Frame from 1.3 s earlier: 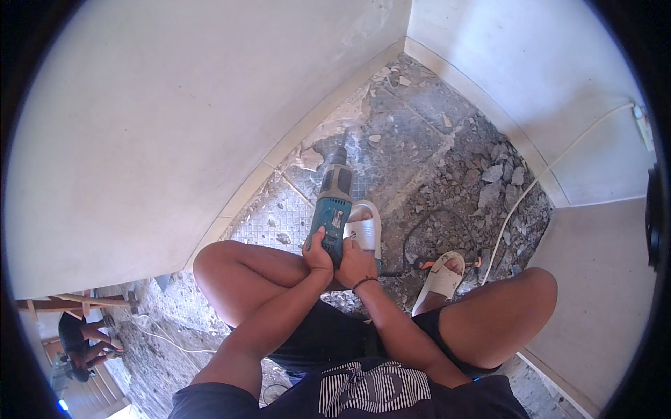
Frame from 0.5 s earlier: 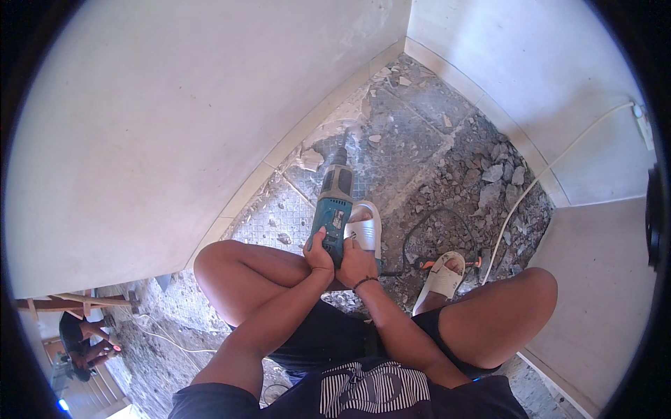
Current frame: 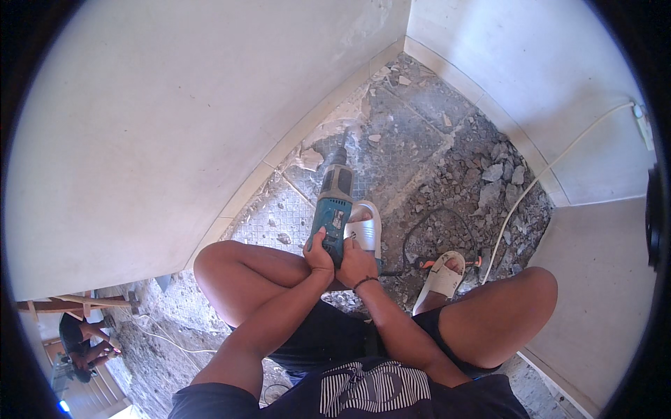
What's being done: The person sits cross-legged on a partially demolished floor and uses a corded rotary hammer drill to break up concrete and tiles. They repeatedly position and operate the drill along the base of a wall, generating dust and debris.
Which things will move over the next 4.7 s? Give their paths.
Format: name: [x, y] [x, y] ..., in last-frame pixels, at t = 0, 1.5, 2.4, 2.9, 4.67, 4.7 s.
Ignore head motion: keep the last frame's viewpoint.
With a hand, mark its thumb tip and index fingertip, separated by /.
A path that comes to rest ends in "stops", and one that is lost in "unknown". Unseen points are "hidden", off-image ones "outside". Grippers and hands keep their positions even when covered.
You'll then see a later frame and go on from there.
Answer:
teal Makita rotary hammer drill: [333, 204] [335, 205] [337, 202] [395, 196] [459, 161] [458, 165]
left hand: [320, 229]/[323, 230] [321, 230]/[325, 230] [328, 224]/[331, 226] [399, 224]/[376, 196] [499, 216]/[471, 186] [496, 221]/[470, 190]
right hand: [338, 263]/[348, 248] [341, 263]/[350, 248] [343, 262]/[353, 231] [391, 256]/[398, 237] [487, 169]/[477, 180] [487, 175]/[476, 186]

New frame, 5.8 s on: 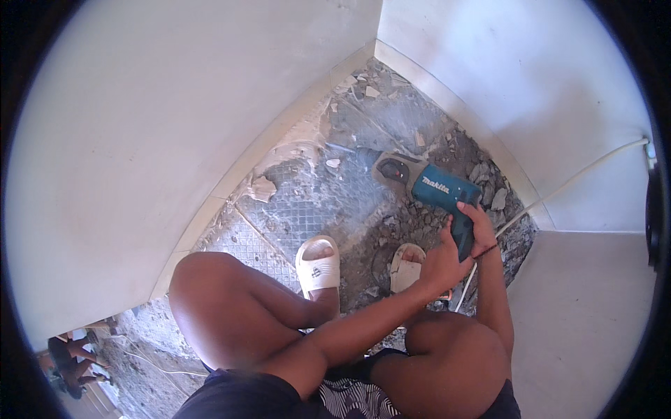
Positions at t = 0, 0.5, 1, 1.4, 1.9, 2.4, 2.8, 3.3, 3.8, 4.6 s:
teal Makita rotary hammer drill: [426, 182] [430, 171] [424, 165] [424, 160] [421, 164] [414, 184] [409, 196] [409, 198] [407, 200] [396, 187]
left hand: [468, 256]/[443, 221] [478, 248]/[447, 208] [481, 239]/[445, 202] [481, 232]/[449, 198] [473, 239]/[444, 202] [453, 261]/[427, 223] [435, 273]/[415, 232] [430, 276]/[413, 233] [430, 273]/[414, 233] [423, 275]/[404, 230]
right hand: [461, 204]/[460, 201] [467, 200]/[468, 184] [461, 193]/[461, 174] [463, 186]/[463, 167] [459, 193]/[459, 173] [444, 217]/[447, 200] [431, 231]/[435, 218] [429, 232]/[431, 220] [427, 234]/[423, 231] [421, 229]/[429, 205]

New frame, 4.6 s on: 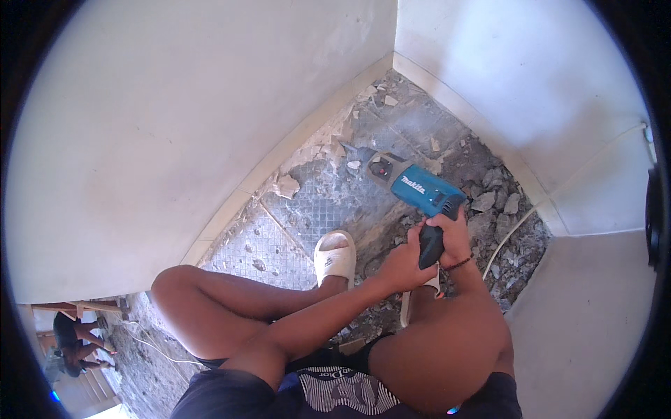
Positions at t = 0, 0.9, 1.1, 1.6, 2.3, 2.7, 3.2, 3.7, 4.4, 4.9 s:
teal Makita rotary hammer drill: [409, 183] [403, 205] [401, 205] [400, 206] [398, 197] [398, 199] [400, 198] [402, 197] [398, 186] [350, 170]
left hand: [434, 267]/[417, 224] [412, 282]/[401, 240] [409, 282]/[399, 241] [406, 281]/[395, 247] [404, 273]/[395, 238] [404, 273]/[395, 239] [406, 272]/[396, 236] [410, 271]/[400, 236] [406, 261]/[397, 217] [399, 246]/[390, 212]
right hand: [432, 222]/[441, 201] [414, 240]/[421, 228] [413, 240]/[420, 229] [411, 240]/[418, 232] [409, 232]/[419, 218] [408, 233]/[415, 221] [411, 233]/[416, 221] [414, 230]/[419, 219] [410, 222]/[415, 206] [364, 201]/[354, 152]

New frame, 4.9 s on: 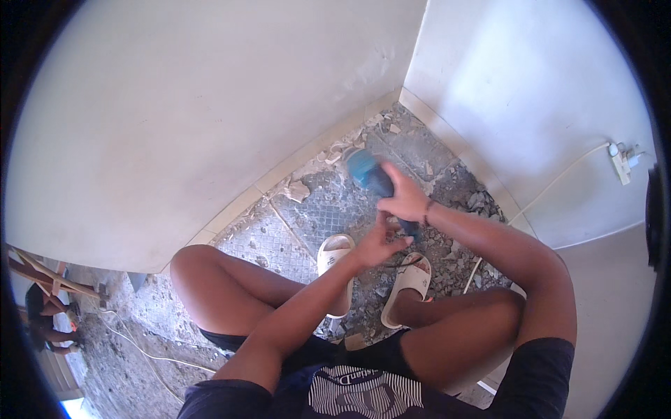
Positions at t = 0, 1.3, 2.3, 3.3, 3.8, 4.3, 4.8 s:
teal Makita rotary hammer drill: [369, 174] [309, 201] [316, 206] [314, 198] [307, 197] [301, 194] [311, 202]
left hand: [404, 241]/[394, 215] [283, 209]/[300, 212] [291, 217]/[308, 217] [295, 204]/[305, 213] [286, 202]/[296, 210] [278, 197]/[286, 204] [286, 212]/[293, 213]
right hand: [378, 201]/[374, 159] [289, 239]/[290, 211] [301, 246]/[300, 220] [298, 242]/[301, 202] [288, 243]/[294, 200] [280, 244]/[288, 201] [295, 249]/[294, 216]

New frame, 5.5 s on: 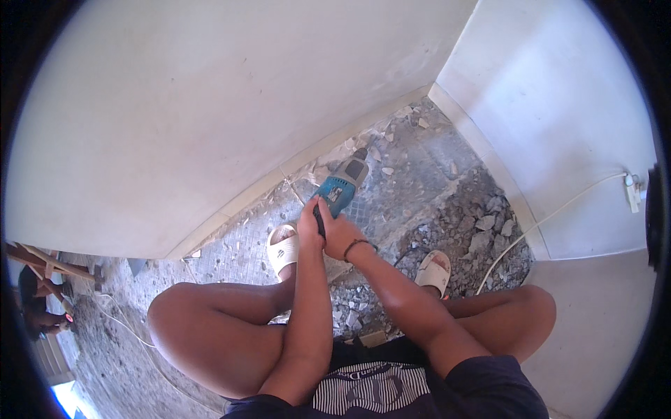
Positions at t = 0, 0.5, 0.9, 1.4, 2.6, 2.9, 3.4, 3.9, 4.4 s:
teal Makita rotary hammer drill: [341, 186] [339, 187] [339, 188] [339, 189] [337, 191] [337, 188] [340, 188] [361, 191] [380, 193]
left hand: [313, 196]/[319, 198] [313, 193]/[319, 196] [312, 195]/[319, 199] [313, 196]/[319, 197] [311, 200]/[317, 201] [312, 194]/[318, 199] [316, 198]/[323, 201] [341, 208]/[346, 212] [373, 207]/[375, 212]
right hand: [321, 237]/[323, 199] [321, 237]/[325, 197] [320, 238]/[324, 199] [322, 238]/[324, 199] [319, 241]/[322, 201] [318, 238]/[322, 196] [325, 239]/[327, 198] [353, 247]/[350, 207] [393, 242]/[396, 211]

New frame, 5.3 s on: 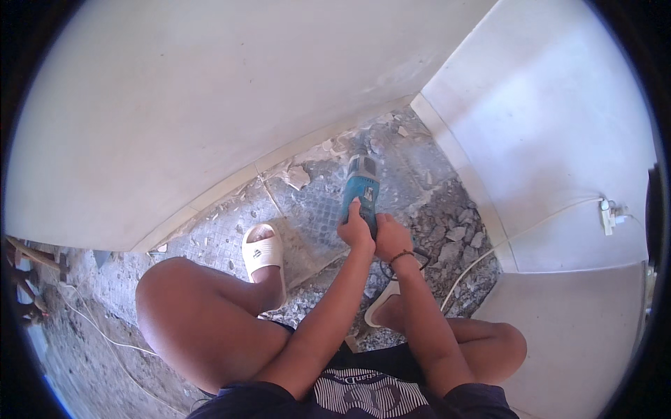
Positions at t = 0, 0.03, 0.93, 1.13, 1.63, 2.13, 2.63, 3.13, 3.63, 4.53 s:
teal Makita rotary hammer drill: [362, 186] [363, 187] [376, 187] [373, 187] [365, 188] [361, 178] [359, 188] [357, 175] [357, 170] [390, 164]
left hand: [356, 198]/[356, 206] [356, 199]/[356, 206] [375, 199]/[376, 206] [371, 201]/[372, 207] [359, 204]/[361, 208] [355, 191]/[356, 197] [354, 203]/[354, 207] [352, 184]/[350, 197] [348, 181]/[347, 191] [393, 169]/[383, 174]
right hand: [373, 236]/[379, 222] [373, 237]/[379, 221] [398, 229]/[400, 216] [394, 229]/[396, 216] [381, 232]/[384, 221] [369, 223]/[377, 211] [367, 237]/[376, 223] [359, 221]/[371, 211] [353, 219]/[367, 204] [374, 201]/[391, 197]

